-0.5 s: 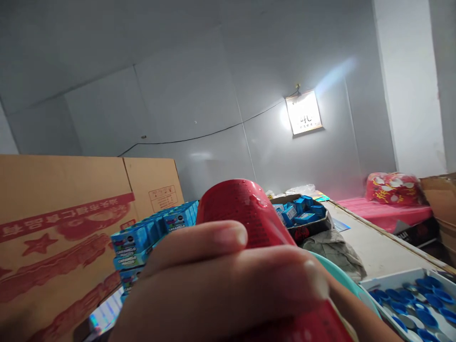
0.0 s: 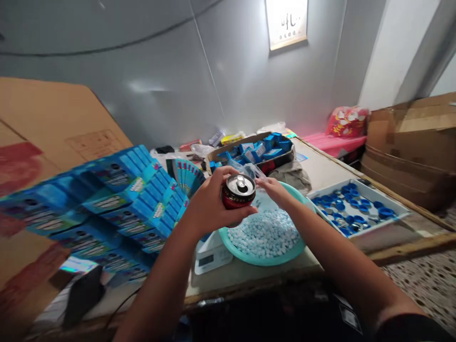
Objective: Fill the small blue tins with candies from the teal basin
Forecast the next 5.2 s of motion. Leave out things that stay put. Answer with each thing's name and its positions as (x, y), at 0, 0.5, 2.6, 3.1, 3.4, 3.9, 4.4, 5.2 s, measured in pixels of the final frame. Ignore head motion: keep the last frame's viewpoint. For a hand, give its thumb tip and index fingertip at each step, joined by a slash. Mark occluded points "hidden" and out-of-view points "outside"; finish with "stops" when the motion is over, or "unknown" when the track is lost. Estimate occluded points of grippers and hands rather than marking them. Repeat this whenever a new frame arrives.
clear plastic bag: (252, 178) (245, 192) hidden hidden hidden hidden hidden hidden
small blue candy tin: (205, 225) (205, 225) (205, 225) (205, 225) (205, 225) (205, 225) (214, 197) (250, 197)
left hand: (258, 212)/(242, 176) (249, 205)/(236, 174) unknown
right hand: (254, 181)/(253, 188) (252, 181)/(249, 187) (267, 186)/(269, 193) (254, 220)/(257, 217) (256, 242)/(258, 225) (264, 225)/(263, 221) (256, 243)/(256, 218) (258, 212)/(262, 207)

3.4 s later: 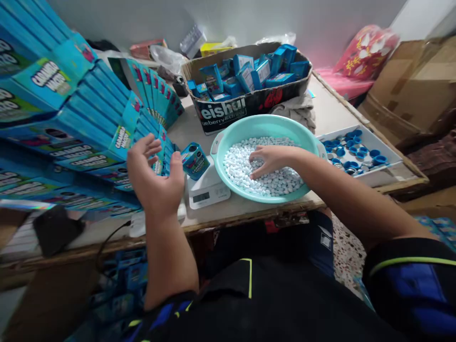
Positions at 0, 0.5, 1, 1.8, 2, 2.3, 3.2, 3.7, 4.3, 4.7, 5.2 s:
small blue candy tin: (195, 161) (195, 161) (198, 122) (247, 130) (248, 130) (249, 132) (257, 138) (252, 137) (248, 135) (243, 132) (241, 130)
handful of pale candies: hidden hidden hidden (271, 139) (278, 121) (266, 104) (272, 107) (268, 112) (263, 118) (254, 120) (253, 120)
left hand: (179, 154)/(153, 132) (197, 166)/(155, 146) (212, 127)/(199, 122) (251, 142)/(246, 126) (252, 141)/(247, 126) (253, 142)/(249, 128) (256, 147)/(260, 134) (257, 146)/(256, 132) (257, 142)/(253, 131) (255, 139)/(249, 126) (253, 137)/(248, 125)
right hand: (250, 179)/(250, 164) (257, 163)/(255, 159) (250, 180)/(247, 156) (257, 148)/(259, 143) (264, 113)/(266, 114) (260, 77)/(262, 88) (284, 67)/(265, 93) (270, 80)/(262, 96) (252, 92)/(257, 104) (252, 101)/(249, 119) (238, 122)/(240, 115)

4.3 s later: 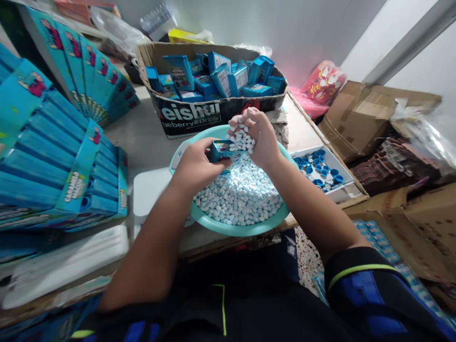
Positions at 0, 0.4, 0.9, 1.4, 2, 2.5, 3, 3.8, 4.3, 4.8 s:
small blue candy tin: (222, 151) (217, 147) (215, 145) (215, 143) (217, 145) (213, 142) (220, 148) (113, 172) (142, 192) (134, 201)
handful of pale candies: (242, 139) (231, 140) (230, 138) hidden hidden hidden hidden hidden hidden hidden
left hand: (233, 162)/(229, 148) (231, 158)/(225, 142) (229, 156)/(223, 140) (226, 156)/(221, 139) (226, 156)/(222, 141) (223, 154)/(216, 137) (225, 160)/(220, 144) (141, 179)/(104, 164) (160, 192)/(110, 181) (149, 204)/(121, 190)
right hand: (231, 107)/(235, 120) (231, 119)/(226, 139) (211, 139)/(214, 130) (227, 136)/(221, 134) (231, 132)/(227, 132) (223, 129)/(225, 142) (225, 144)/(228, 143) (223, 142)/(226, 150) (223, 165)/(223, 162) (226, 183)/(224, 180)

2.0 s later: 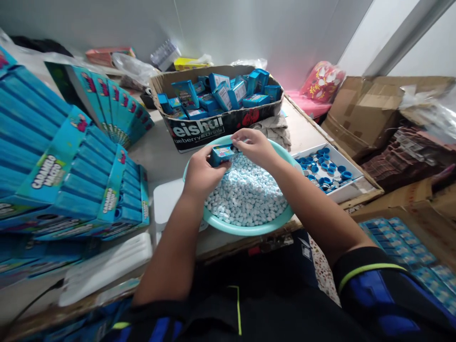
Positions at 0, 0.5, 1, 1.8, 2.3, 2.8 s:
small blue candy tin: (222, 154) (219, 151) (225, 156) (140, 184) (164, 200) (159, 207)
left hand: (232, 163)/(227, 150) (229, 161)/(221, 147) (231, 167)/(225, 153) (161, 189)/(132, 179) (177, 200)/(137, 194) (169, 211)/(146, 200)
right hand: (234, 141)/(231, 142) (226, 139)/(229, 150) (230, 152)/(233, 151) (228, 150)/(231, 157) (230, 171)/(230, 169) (234, 188)/(232, 186)

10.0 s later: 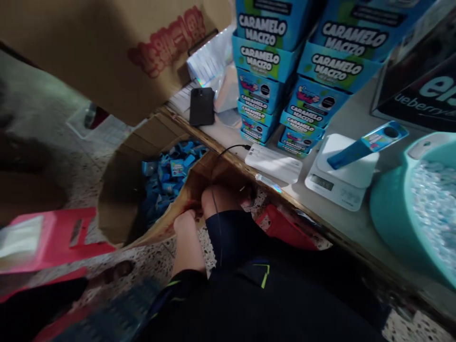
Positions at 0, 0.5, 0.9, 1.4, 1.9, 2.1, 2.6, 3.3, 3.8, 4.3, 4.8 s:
small blue candy tin: (366, 146) (366, 146) (366, 146) (366, 146) (374, 129) (376, 123) (452, 124) (406, 118) (377, 135) stops

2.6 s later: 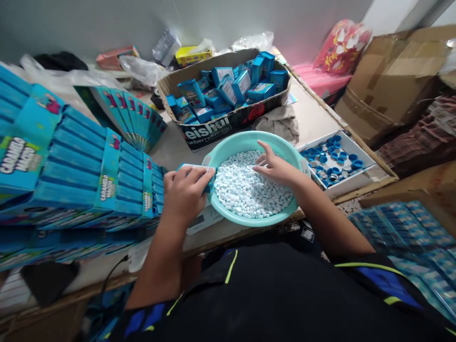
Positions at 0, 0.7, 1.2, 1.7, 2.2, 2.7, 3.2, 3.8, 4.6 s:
small blue candy tin: (197, 176) (182, 186) (189, 193) (189, 193) (189, 193) (188, 194) (195, 182) (184, 195) (188, 199)
left hand: (202, 186)/(215, 169) (193, 190)/(175, 177) (170, 194)/(158, 179) (181, 209)/(157, 191) (120, 263)/(110, 252) (193, 198)/(167, 184) (197, 191)/(200, 173) (191, 198)/(175, 186) (78, 268)/(32, 279)
right hand: (254, 170)/(258, 140) (257, 169)/(254, 165) unknown

